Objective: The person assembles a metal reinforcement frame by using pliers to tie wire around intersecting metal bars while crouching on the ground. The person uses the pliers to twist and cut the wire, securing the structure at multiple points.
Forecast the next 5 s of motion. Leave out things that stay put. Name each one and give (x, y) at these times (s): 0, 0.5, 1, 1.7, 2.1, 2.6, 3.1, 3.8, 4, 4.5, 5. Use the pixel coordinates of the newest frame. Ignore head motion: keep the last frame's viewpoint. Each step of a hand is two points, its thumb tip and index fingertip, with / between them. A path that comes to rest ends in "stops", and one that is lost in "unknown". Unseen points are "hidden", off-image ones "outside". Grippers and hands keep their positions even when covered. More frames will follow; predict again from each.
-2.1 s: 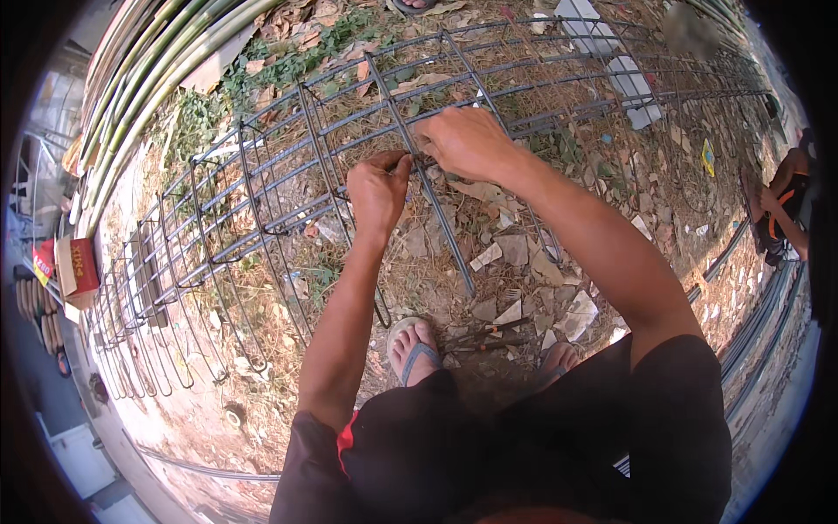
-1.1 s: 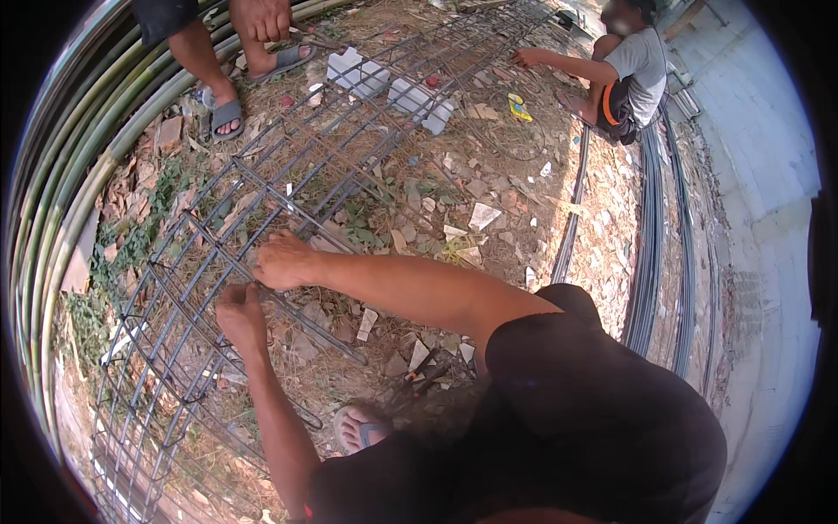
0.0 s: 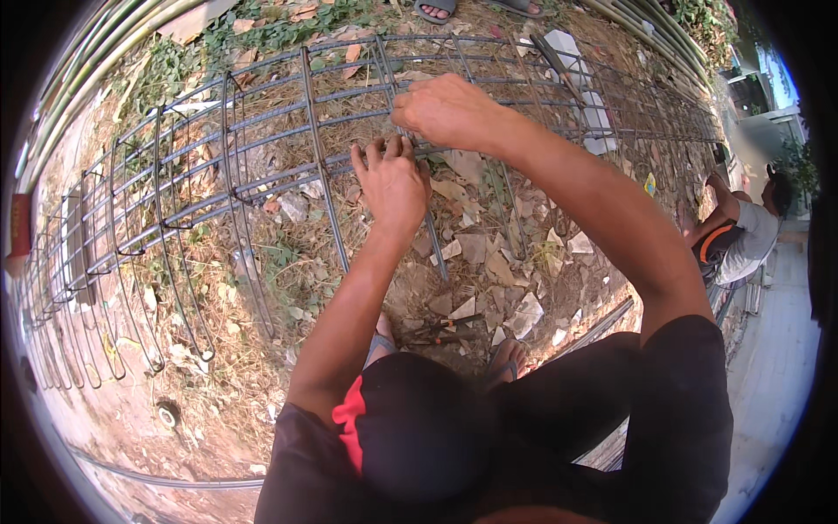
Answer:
pliers with orange-banded handles: (448, 329) (448, 329) (448, 329) hidden hidden hidden (608, 230) (464, 116) (461, 120) (453, 114) (454, 114)
left hand: (416, 163)/(405, 143) (417, 164)/(406, 141) (418, 165)/(406, 143) (392, 164)/(376, 141) (385, 159)/(366, 137) (399, 161)/(380, 138) (432, 174)/(388, 161) (436, 160)/(405, 165) (437, 160)/(409, 166) (437, 162)/(406, 164) (436, 166)/(412, 155)
right hand: (413, 126)/(409, 119) (417, 130)/(410, 127) (432, 118)/(435, 115) (466, 289)/(474, 276) (423, 338)/(417, 321) (465, 350)/(461, 332) (630, 263)/(629, 250) (507, 107)/(491, 89) (507, 109)/(487, 93) (483, 111)/(488, 93) (484, 110)/(488, 89)

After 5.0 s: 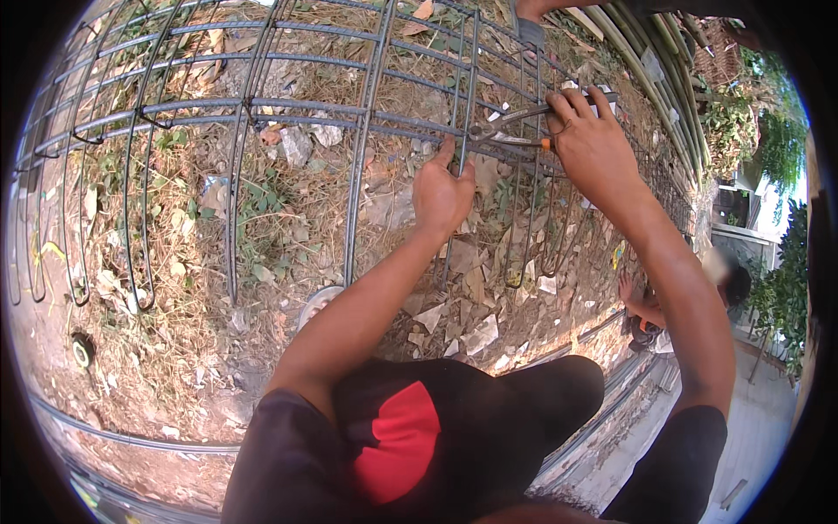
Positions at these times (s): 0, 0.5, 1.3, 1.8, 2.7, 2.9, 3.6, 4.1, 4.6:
pliers with orange-banded handles: (519, 127) (522, 148) (513, 137) (522, 137) (523, 132) (521, 152) (544, 153) (555, 159) (558, 176)
left hand: (469, 165)/(445, 142) (467, 168)/(447, 141) (466, 167)/(447, 135) (464, 167)/(447, 138) (468, 168)/(444, 141) (465, 170)/(439, 143) (536, 196)/(541, 109) (533, 176)/(534, 149) (536, 183)/(540, 163)
right hand: (551, 138)/(561, 121) (551, 172)/(564, 149) (556, 140)/(543, 118) (564, 153)/(561, 123) (574, 145)/(561, 110) (553, 171)/(565, 159) (561, 170)/(567, 150) (577, 171)/(591, 154) (574, 200)/(580, 182)

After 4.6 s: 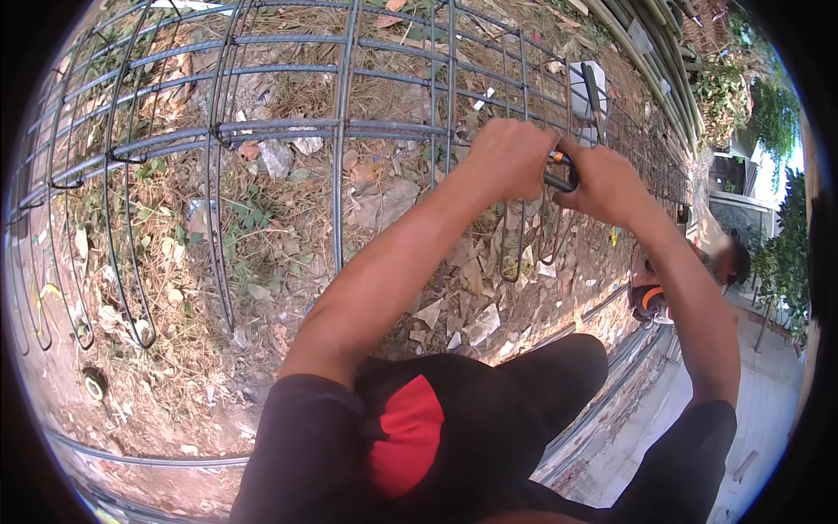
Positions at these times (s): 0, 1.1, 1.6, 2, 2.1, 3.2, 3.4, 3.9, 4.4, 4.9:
pliers with orange-banded handles: (550, 164) (541, 189) (505, 246) (567, 148) (558, 132) (553, 141) stops
thin tie wire: hidden hidden (454, 177) (437, 175) (390, 140) (594, 229) (666, 282) (700, 300) (569, 214) (562, 210)
left hand: (527, 173)/(530, 151) (535, 196)/(546, 128) (459, 152)/(444, 170) (438, 145)/(436, 164) (397, 116)/(400, 131) (581, 243)/(558, 228) (655, 314)/(628, 284) (685, 310)/(671, 262) (586, 206)/(569, 171) (459, 147)/(409, 128)
right hand: (567, 189)/(572, 170) (528, 191)/(535, 211) (529, 269)/(504, 254) (563, 173)/(558, 163) (550, 148)/(558, 134) (626, 229)/(617, 195) (691, 269)/(672, 269) (708, 306)/(697, 312) (580, 226)/(562, 218) (575, 220)/(561, 208)

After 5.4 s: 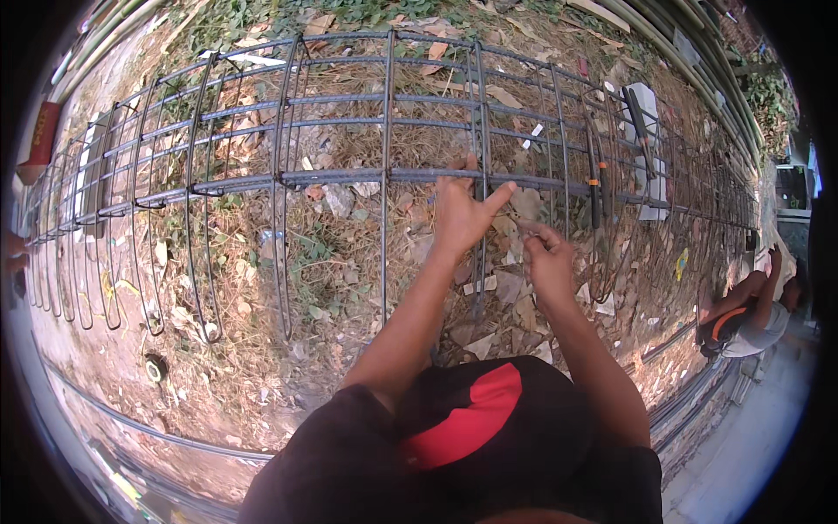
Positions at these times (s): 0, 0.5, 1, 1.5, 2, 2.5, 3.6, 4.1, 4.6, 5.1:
thin tie wire: (519, 223) (473, 179) (459, 177) (461, 178) (461, 180) (459, 181) (456, 186) (462, 191) (474, 175) (482, 179)
left hand: (511, 188)/(482, 174) (440, 163)/(440, 168) (446, 162)/(445, 175) (436, 176)/(431, 174) (436, 181)/(433, 171) (446, 187)/(439, 194) (446, 191)/(447, 183) (460, 181)/(458, 187) (469, 180)/(466, 183) (470, 184)/(463, 185)
right hand: (525, 237)/(517, 228) (491, 196)/(487, 183) (473, 184)/(464, 178) (483, 177)/(482, 180) (480, 184)/(480, 175) (475, 183)/(467, 177) (464, 193)/(467, 184) (473, 201)/(476, 184) (484, 175)/(482, 182) (486, 170)/(474, 177)

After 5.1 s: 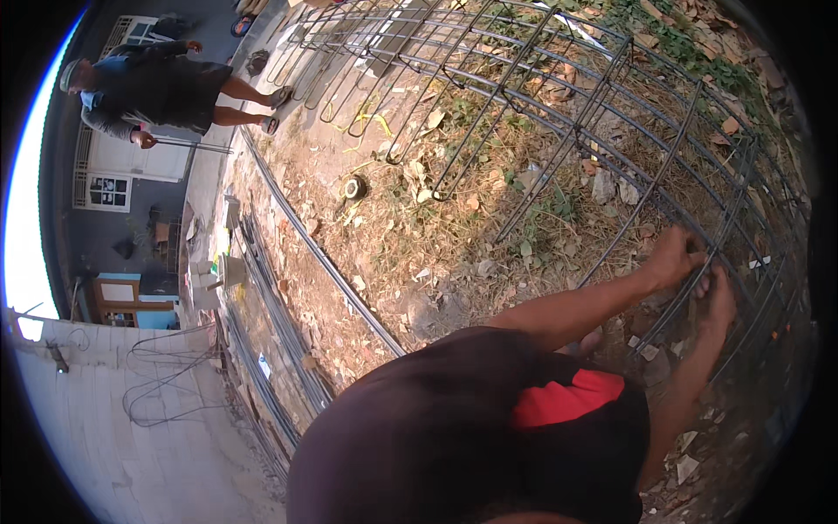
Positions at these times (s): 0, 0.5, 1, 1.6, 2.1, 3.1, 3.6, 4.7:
thin tie wire: (708, 262) (694, 250) (691, 251) (694, 252) (692, 249) (706, 248) hidden hidden
left hand: (699, 257)/(694, 254) (697, 248)/(691, 252) (696, 249)/(691, 247) (693, 249)/(689, 247) (690, 244)/(688, 240) (718, 255)/(694, 218) (737, 286)/(718, 260) (730, 199)/(697, 202)
right hand: (715, 257)/(704, 256) (696, 258)/(696, 254) (701, 253)/(688, 252) (700, 264)/(709, 262) (702, 254)/(691, 260) (698, 270)/(696, 262) (791, 321)/(791, 315) unknown

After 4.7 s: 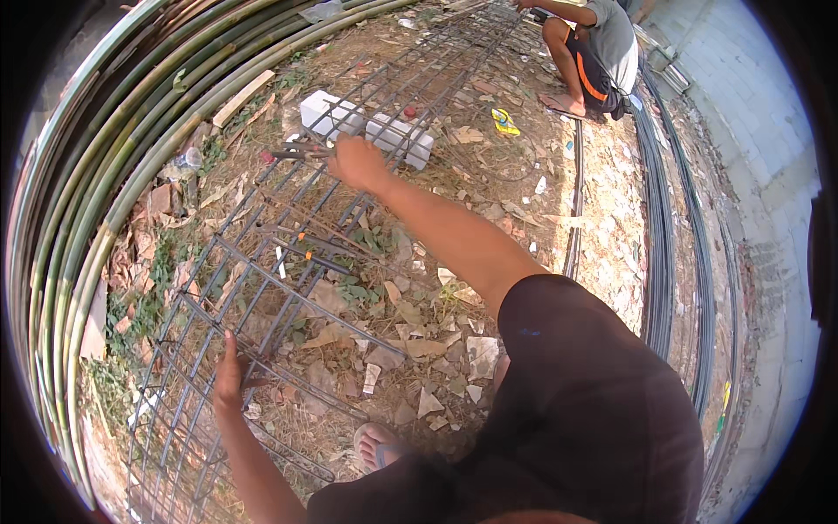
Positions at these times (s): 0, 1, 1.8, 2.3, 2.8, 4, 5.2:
dark metal pincers: (304, 152) (449, 397) (403, 349) stops
left hand: (226, 332)/(246, 345) (239, 337)/(255, 346) (240, 334)/(255, 346) (236, 335)/(249, 348) (248, 355)/(252, 361) (240, 354)/(242, 360) (274, 357)/(276, 358)
right hand: (330, 162)/(345, 150) (426, 415)/(428, 419) (276, 358)/(267, 345) (277, 364)/(279, 357) (281, 369)/(280, 364) (281, 367)/(281, 367) (388, 390)/(367, 374)

